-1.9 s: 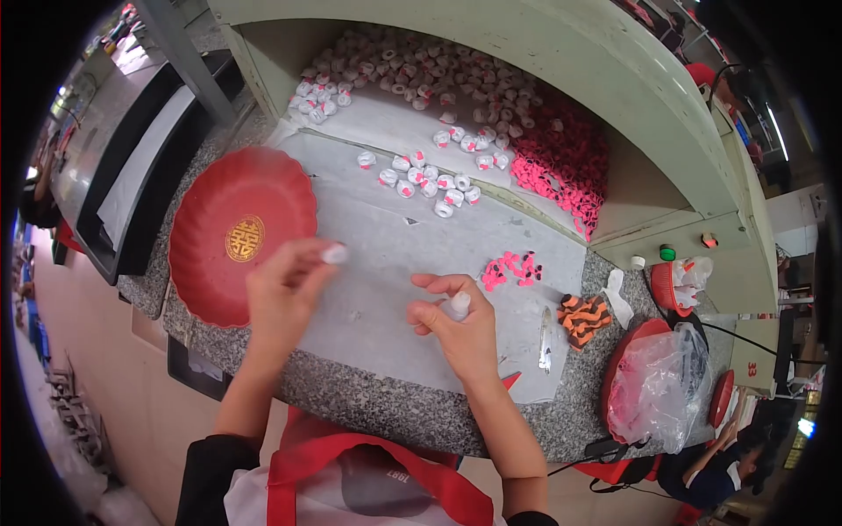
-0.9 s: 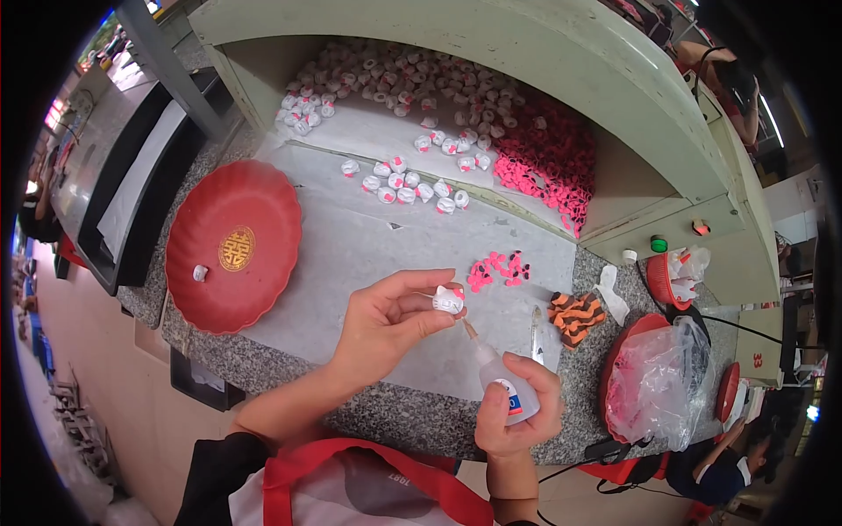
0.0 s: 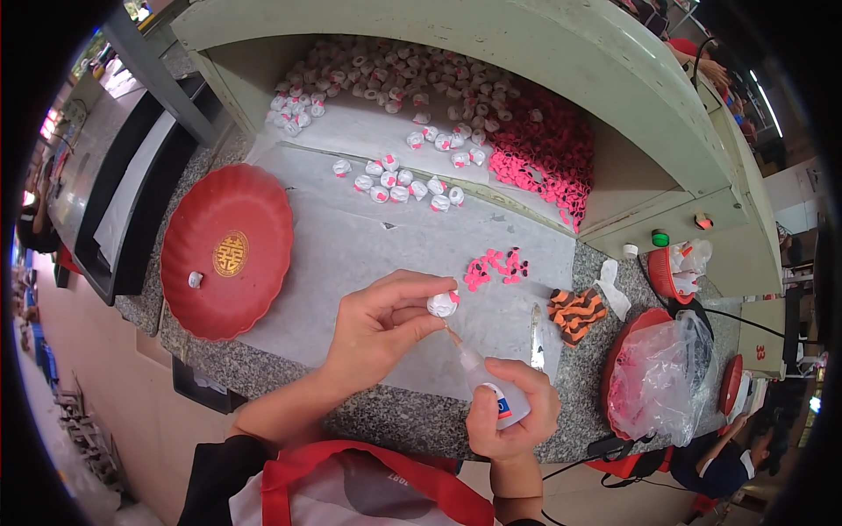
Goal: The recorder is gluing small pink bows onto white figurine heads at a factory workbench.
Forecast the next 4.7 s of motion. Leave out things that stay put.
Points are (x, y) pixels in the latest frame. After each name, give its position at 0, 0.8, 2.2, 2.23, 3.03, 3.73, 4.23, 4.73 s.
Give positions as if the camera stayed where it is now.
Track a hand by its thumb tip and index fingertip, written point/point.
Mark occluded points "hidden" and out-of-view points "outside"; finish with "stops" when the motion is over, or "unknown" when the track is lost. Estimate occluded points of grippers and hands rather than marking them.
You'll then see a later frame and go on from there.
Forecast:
clear glue bottle: (496, 392) (509, 393) (511, 399) (514, 393) (550, 383) (548, 278) (521, 362) (512, 369)
orange and black striped cloth: (575, 313) (575, 313) (575, 313) (575, 313) (526, 340) (603, 335) stops
white figurine head: (442, 304) (452, 313) (475, 311) (476, 310) (463, 315) (453, 319) (465, 344) (483, 360)
left hand: (437, 323)/(447, 281) (435, 329)/(447, 284) (439, 326)/(450, 281) (441, 327)/(451, 281) (502, 360)/(514, 334) (444, 331)/(449, 295) (455, 343)/(465, 310) (459, 348)/(471, 318)
right hand: (480, 383)/(499, 360) (494, 387)/(516, 363) (497, 393)/(510, 367) (509, 384)/(519, 361) (532, 360)/(531, 349) (528, 277)/(541, 273) (480, 342)/(487, 338) (473, 349)/(484, 330)

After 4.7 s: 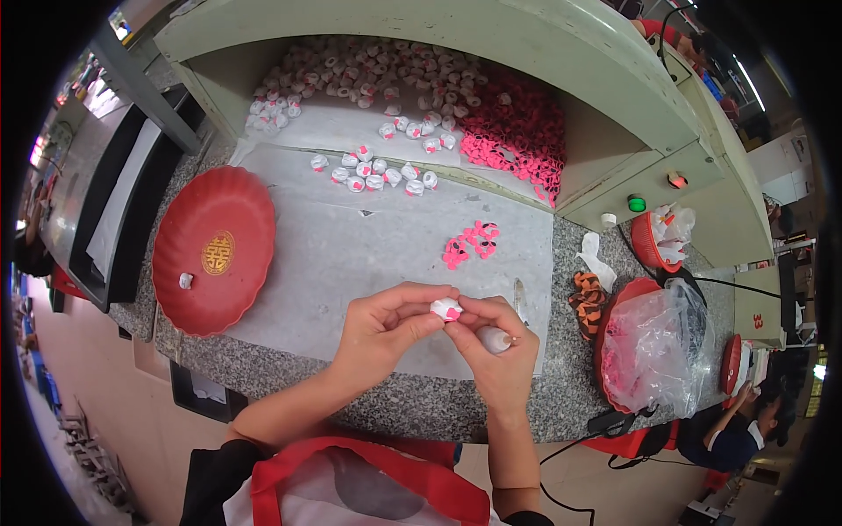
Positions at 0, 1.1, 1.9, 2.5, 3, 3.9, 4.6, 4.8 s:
clear glue bottle: (495, 339) (494, 338) (475, 303) (492, 378) stops
white figurine head: (446, 309) (438, 326) (249, 270) stops
white figurine head: (355, 184) (355, 184) (366, 194) (424, 296) stops
left hand: (438, 321)/(448, 290) (429, 343)/(430, 313) (362, 197)/(363, 191) (421, 312)/(420, 272) (430, 316)/(426, 278) (425, 312)/(422, 276) (421, 316)/(420, 278) (422, 318)/(422, 279)
right hand: (454, 322)/(463, 302) (446, 332)/(456, 320) (463, 313)/(484, 285) (480, 375)/(506, 346) (467, 373)/(494, 352) stops

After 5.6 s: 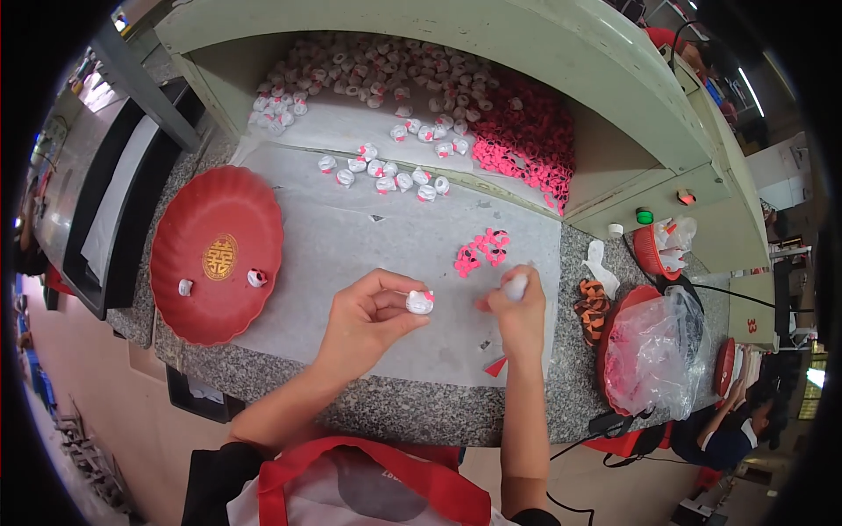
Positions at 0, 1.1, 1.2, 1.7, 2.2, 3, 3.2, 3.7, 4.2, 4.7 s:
clear glue bottle: (514, 288) (494, 310) (492, 310) (500, 343) (501, 344) (496, 335) (495, 348) (482, 337) (462, 326) (514, 326)
white figurine head: (420, 301) (421, 309) (421, 310) (452, 314) (457, 323) (456, 318) (471, 323) (423, 338) (199, 216) (199, 216)
white figurine head: (385, 185) (385, 185) (385, 185) (385, 185) (385, 185) (385, 185) (385, 185) (385, 185) (398, 213) (413, 244)
left hand: (418, 319)/(417, 287) (418, 325)/(415, 294) (418, 325)/(416, 294) (441, 328)/(446, 297) (437, 333)/(451, 304) (439, 322)/(447, 302) (445, 323)/(450, 306) (424, 349)/(424, 323) (380, 197)/(378, 177) (416, 258)/(424, 233)
right hand: (494, 287)/(501, 269) (478, 307)/(487, 301) (479, 307)/(488, 302) (454, 340)/(466, 330) (452, 338)/(467, 321) (457, 329)/(465, 313) (459, 333)/(474, 313) (437, 331)/(450, 323) (438, 331)/(451, 308) (502, 336)/(514, 305)

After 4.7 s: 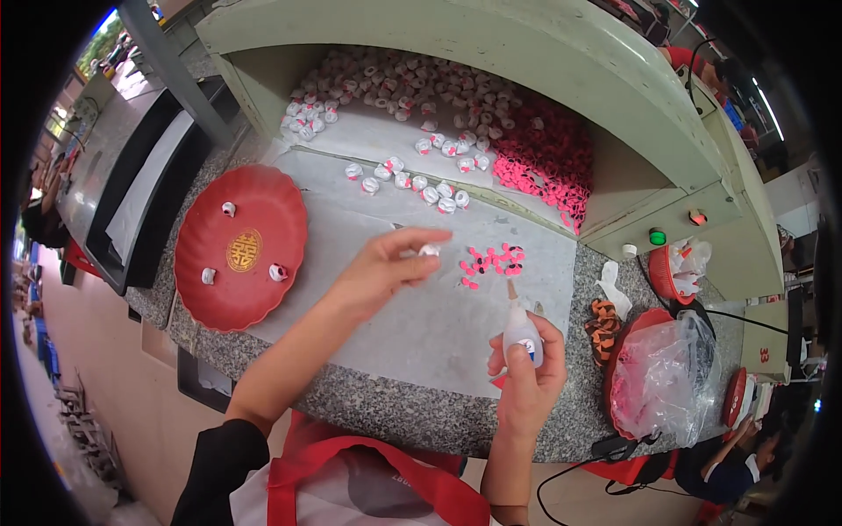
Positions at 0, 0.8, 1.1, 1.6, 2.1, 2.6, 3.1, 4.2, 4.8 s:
clear glue bottle: (521, 337) (499, 393) (497, 392) (505, 395) (508, 398) (508, 399) (503, 396) (498, 339) (496, 340)
white figurine head: (429, 251) (449, 308) (449, 308) (450, 306) (454, 309) (453, 305) (444, 302) (433, 297) (453, 301)
small pink and black bow: hidden (468, 281) (468, 281) (468, 281) (468, 281) (468, 281) (468, 281) (444, 319) (459, 314)
left hand: (432, 265)/(441, 242) (444, 326)/(445, 291) (445, 327)/(447, 289) (443, 326)/(447, 289) (443, 333)/(447, 295) (441, 333)/(446, 294) (439, 328)/(444, 294) (435, 323)/(443, 290) (441, 321)/(453, 293)
right hand: (508, 344)/(523, 316) (481, 385)/(509, 364) (478, 385)/(506, 362) (488, 388)/(514, 364) (489, 391)/(516, 368) (487, 397)/(507, 371) (485, 389)/(510, 366) (454, 326)/(461, 316) (457, 324)/(469, 306)

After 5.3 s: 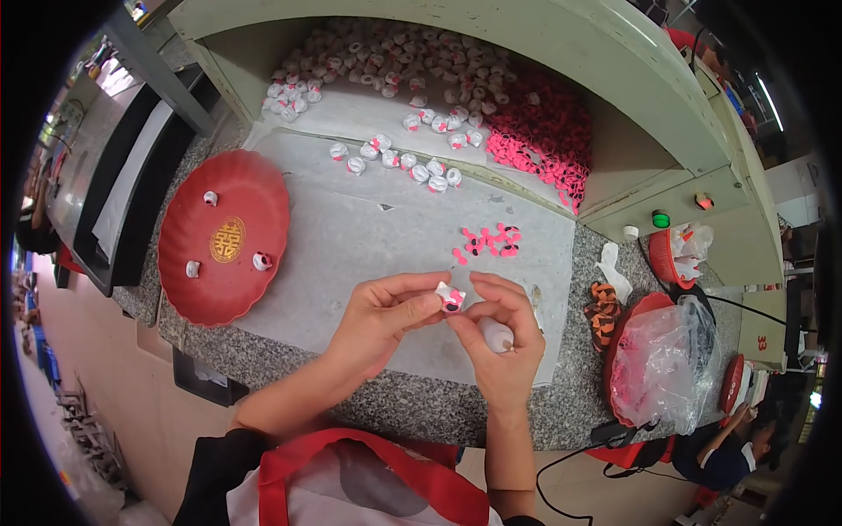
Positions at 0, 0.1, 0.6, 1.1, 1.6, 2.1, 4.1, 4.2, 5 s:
clear glue bottle: (495, 335) (494, 334) (423, 297) (460, 331) (507, 387) (498, 394) (479, 257) (476, 256) (492, 323)
white figurine head: (450, 297) (451, 300) (372, 291) (223, 185) stops
white figurine head: (355, 164) (355, 164) (355, 164) (383, 211) (435, 296) (437, 301) (404, 286) (403, 285) (416, 295)
small pink and black bow: (459, 256) (459, 256) (459, 256) (459, 256) (459, 256) (459, 256) hidden hidden (427, 304)
left hand: (434, 300)/(444, 272) (432, 306)/(441, 278) (361, 303)/(363, 279) (352, 171)/(344, 152) (434, 314)/(438, 266) (436, 321)/(434, 280) (405, 308)/(406, 269) (405, 307)/(405, 268) (422, 311)/(423, 275)
right hand: (460, 312)/(473, 294) (455, 312)/(472, 293) (379, 293)/(384, 285) (427, 333)/(448, 305) (488, 388)/(516, 361) (476, 385)/(506, 367) (468, 258)/(481, 248) (462, 258)/(479, 247) (442, 311)/(453, 300)

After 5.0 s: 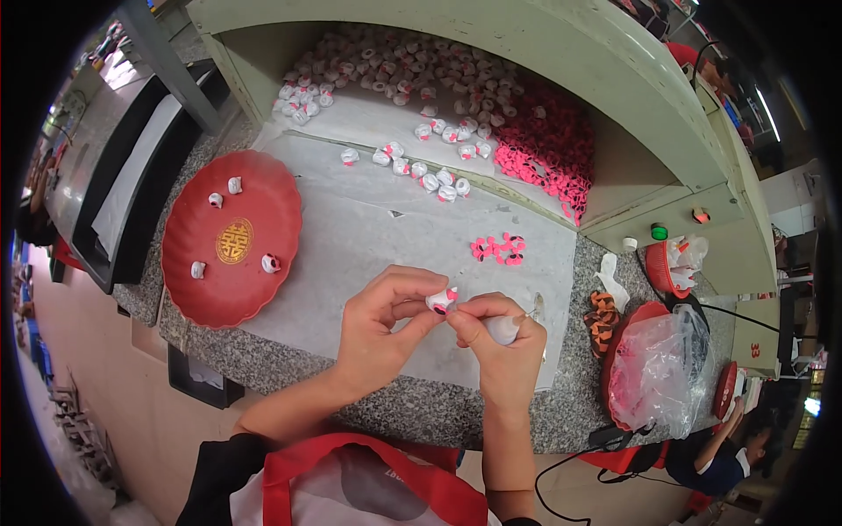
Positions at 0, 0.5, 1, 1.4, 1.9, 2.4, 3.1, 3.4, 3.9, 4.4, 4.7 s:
clear glue bottle: (501, 329) (506, 339) (496, 334) (458, 317) (484, 332) (524, 388) (507, 385) (512, 387) (516, 390) (508, 383) (509, 267)
white figurine head: (441, 301) (470, 312) (441, 306) (401, 316) (199, 251) stops
white figurine head: (350, 156) (350, 156) (350, 156) (350, 156) (392, 216) (454, 303) (455, 301) (450, 302) (448, 299) (446, 297) (429, 298)
small pink and black bow: (441, 310) (464, 318) (444, 313) hidden hidden hidden hidden hidden hidden hidden hidden
left hand: (434, 317)/(437, 282) (447, 324)/(460, 296) (428, 312)/(436, 288) (390, 320)/(394, 296) (340, 165)/(337, 143) (444, 318)/(453, 280) stops
right hand: (454, 317)/(464, 306) (461, 330)/(474, 301) (452, 324)/(460, 297) (411, 313)/(418, 307) (447, 330)/(462, 310) (503, 381)/(526, 354) (490, 376)/(513, 357) (492, 383)/(512, 363) (496, 387)/(515, 364) (495, 376)/(512, 355) (497, 272)/(507, 258)

